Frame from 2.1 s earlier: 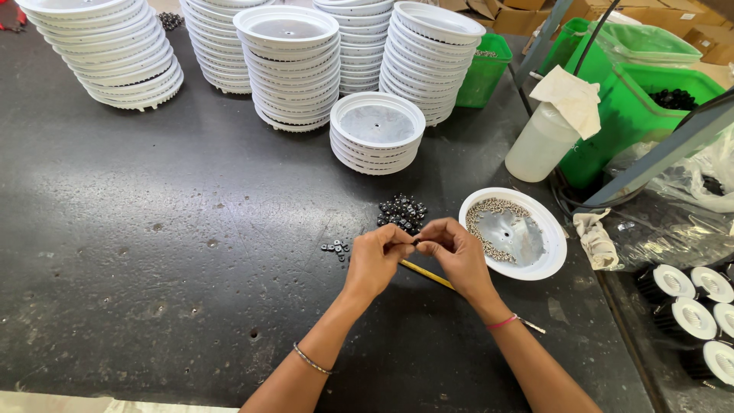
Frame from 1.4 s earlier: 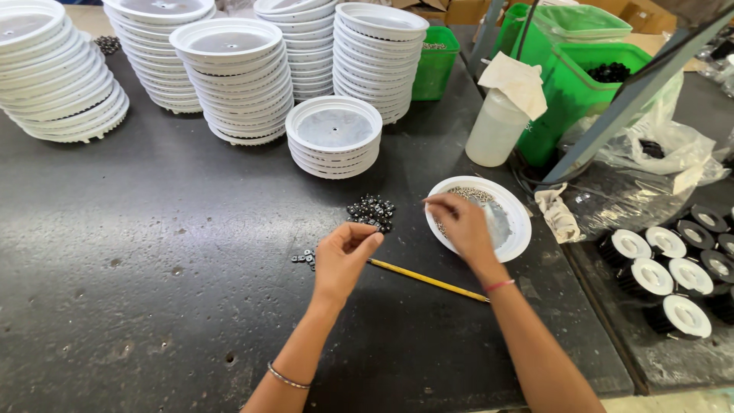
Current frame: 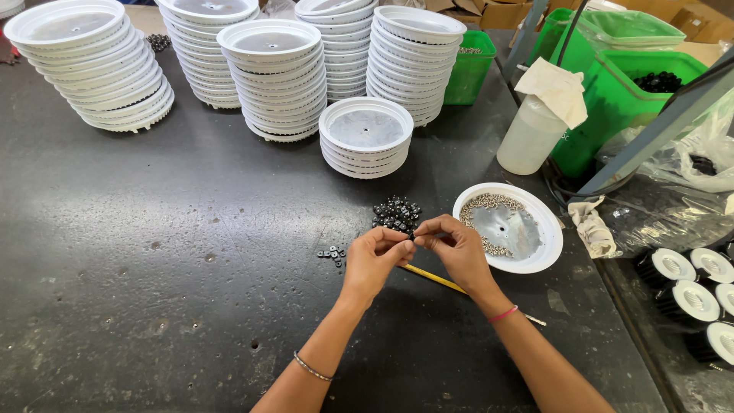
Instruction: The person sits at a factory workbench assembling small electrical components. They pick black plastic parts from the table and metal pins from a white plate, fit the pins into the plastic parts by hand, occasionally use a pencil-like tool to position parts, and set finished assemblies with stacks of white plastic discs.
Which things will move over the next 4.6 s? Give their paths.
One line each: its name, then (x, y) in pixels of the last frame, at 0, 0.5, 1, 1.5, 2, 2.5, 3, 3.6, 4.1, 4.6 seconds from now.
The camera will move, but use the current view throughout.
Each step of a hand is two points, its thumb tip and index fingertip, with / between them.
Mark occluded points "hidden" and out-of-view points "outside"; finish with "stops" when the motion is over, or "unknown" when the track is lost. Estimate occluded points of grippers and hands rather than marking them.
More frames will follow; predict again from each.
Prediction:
small black plastic part: (412, 237) (411, 241) (397, 231) hidden hidden hidden hidden hidden hidden hidden
small black plastic part: hidden hidden hidden hidden hidden (325, 250) (377, 233) (403, 241) (407, 242) (411, 243)
left hand: (408, 242)/(407, 240) (408, 248)/(405, 243) (393, 236)/(391, 227) (309, 225)/(307, 218) (323, 259)/(322, 249) (323, 255)/(319, 247) (373, 236)/(373, 226) (397, 244)/(394, 239) (404, 248)/(401, 242) (407, 250)/(406, 243)
right hand: (422, 238)/(421, 233) (420, 244)/(417, 236) (424, 238)/(422, 224) (444, 223)/(440, 216) (505, 202)/(505, 194) (489, 243)/(486, 235) (488, 236)/(487, 231) (418, 243)/(415, 238) stops

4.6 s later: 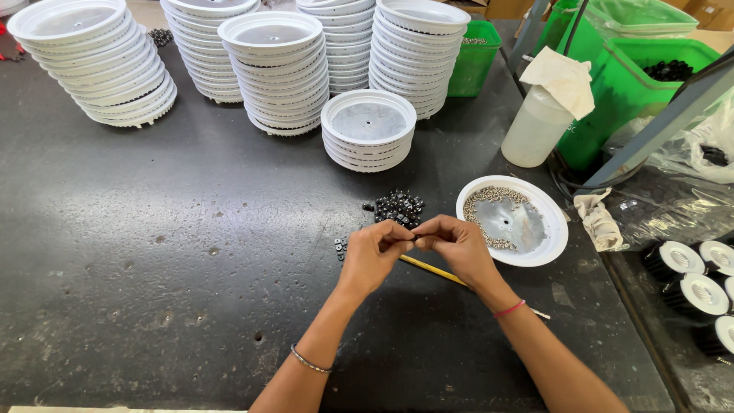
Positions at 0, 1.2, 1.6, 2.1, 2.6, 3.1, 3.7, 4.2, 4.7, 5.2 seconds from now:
yellow pencil-like screwdriver: (452, 278) (452, 278) (452, 278) (452, 278) (452, 278) (452, 278) (452, 278) (452, 278) (452, 278) (453, 263)
small black plastic part: (414, 237) (393, 217) (386, 215) (383, 219) (395, 221) (413, 228) (412, 234) (417, 236) (403, 223) (358, 205)
left hand: (409, 244)/(408, 237) (387, 221)/(393, 215) (381, 217)/(388, 215) (381, 220)/(387, 221) (389, 222)/(397, 219) (405, 231)/(407, 229) (410, 239)/(409, 236) (412, 243)/(412, 236) (400, 228)/(402, 214) (356, 207)/(360, 200)
right hand: (424, 242)/(416, 234) (477, 216)/(477, 210) (477, 209)/(480, 207) (455, 209)/(452, 205) (431, 224)/(426, 220) (422, 232)/(423, 225) (427, 236)/(418, 228) (427, 236)/(422, 233) (416, 244)/(414, 238) (413, 244)/(416, 236)

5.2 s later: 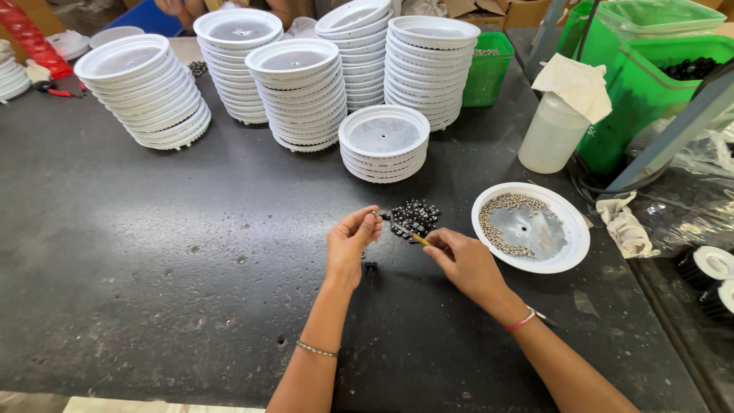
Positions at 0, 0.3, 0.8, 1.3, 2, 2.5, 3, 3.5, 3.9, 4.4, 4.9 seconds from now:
small black plastic part: (374, 215) (382, 221) (384, 225) stops
left hand: (371, 217)/(376, 209) (377, 222)/(385, 218) (382, 227)/(384, 220) stops

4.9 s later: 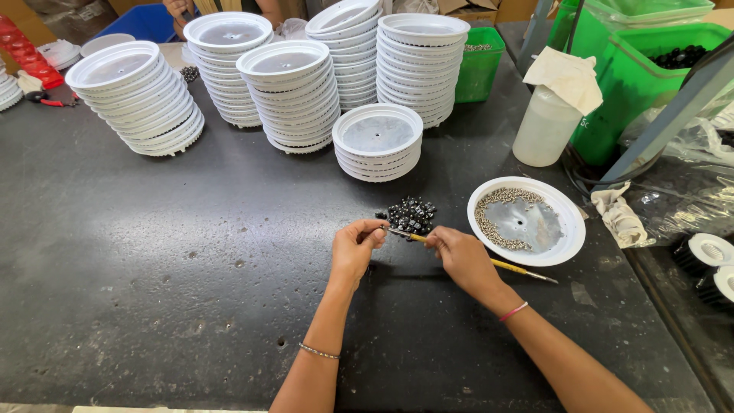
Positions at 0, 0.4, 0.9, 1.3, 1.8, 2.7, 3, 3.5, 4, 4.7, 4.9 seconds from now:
yellow pencil-like screwdriver: (473, 255) (473, 253) (473, 263) (480, 276) (470, 296) stops
small black plastic part: (383, 227) (384, 228) (371, 223) (370, 226) (393, 213) hidden hidden hidden hidden hidden hidden
small black plastic part: hidden hidden hidden hidden hidden hidden hidden hidden (367, 234) (388, 237) (392, 236)
left hand: (383, 232)/(386, 223) (383, 233)/(387, 224) (368, 222)/(377, 217) (367, 223)/(376, 218) (391, 208)/(397, 202) (358, 246)/(353, 239) (363, 256)/(349, 251) (359, 255)/(354, 253) (365, 241)/(361, 233) (387, 243)/(386, 233) (391, 244)/(389, 234)
right hand: (433, 238)/(432, 242) (427, 245)/(433, 239) (425, 259)/(432, 251) (426, 262)/(437, 256) (457, 225)/(462, 225) (476, 211)/(482, 209) (507, 193)/(513, 194) (528, 201)/(524, 191) (518, 203)/(506, 195) (506, 216)/(508, 210) (505, 215)/(508, 211)

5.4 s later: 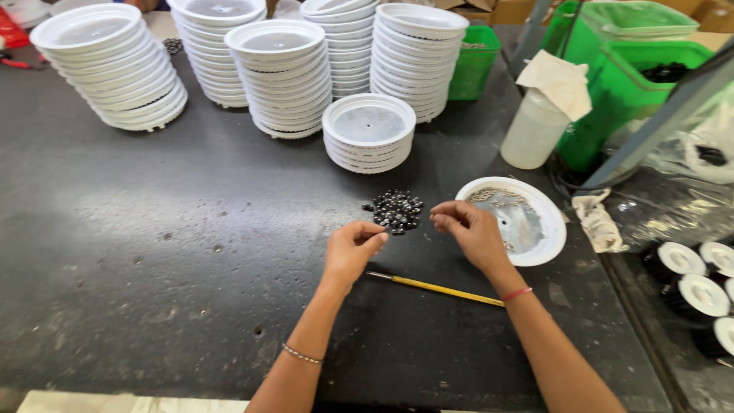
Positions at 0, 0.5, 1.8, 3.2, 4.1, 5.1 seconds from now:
small black plastic part: (388, 233) (402, 238) (388, 225) (406, 235) (409, 237) (376, 215)
left hand: (384, 236)/(383, 232) (398, 243)/(395, 239) (383, 227)/(382, 224) (401, 239)/(401, 235) (404, 244)/(403, 236) (372, 219)/(376, 213)
right hand: (440, 216)/(436, 212) (411, 241)/(410, 236) (451, 224)/(449, 216) (421, 234)/(417, 230) (416, 241)/(412, 233) (407, 283)/(415, 275)

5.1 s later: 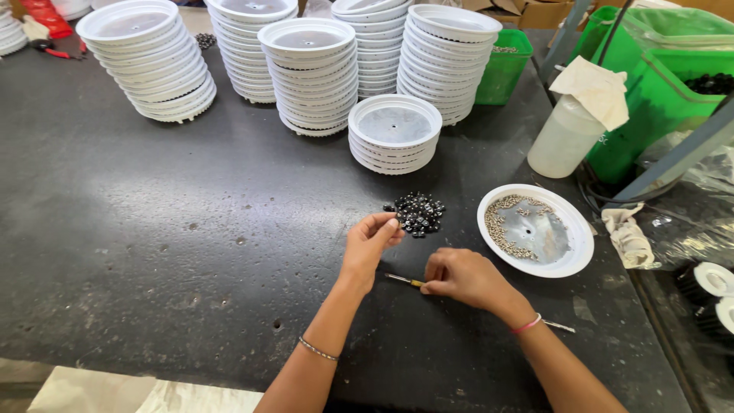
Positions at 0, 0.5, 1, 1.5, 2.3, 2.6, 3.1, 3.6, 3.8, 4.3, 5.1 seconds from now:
yellow pencil-like screwdriver: (479, 303) (486, 277) (477, 270) (477, 269) (474, 269) (475, 265) stops
small black plastic part: (397, 218) (376, 214) (388, 221) (389, 225) stops
left hand: (393, 222)/(397, 216) (375, 219)/(372, 204) (383, 226)/(388, 215) (386, 229)/(390, 218) (384, 231)/(389, 222) stops
right hand: (426, 289)/(435, 281) (437, 247)/(437, 237) (426, 249)/(429, 238) (427, 253)/(433, 243) (430, 250)/(433, 248) (427, 250)/(434, 244) (429, 249)/(434, 239) (428, 251)/(434, 242) (435, 246)/(435, 241) (436, 244)/(435, 244) (430, 252)/(439, 244)

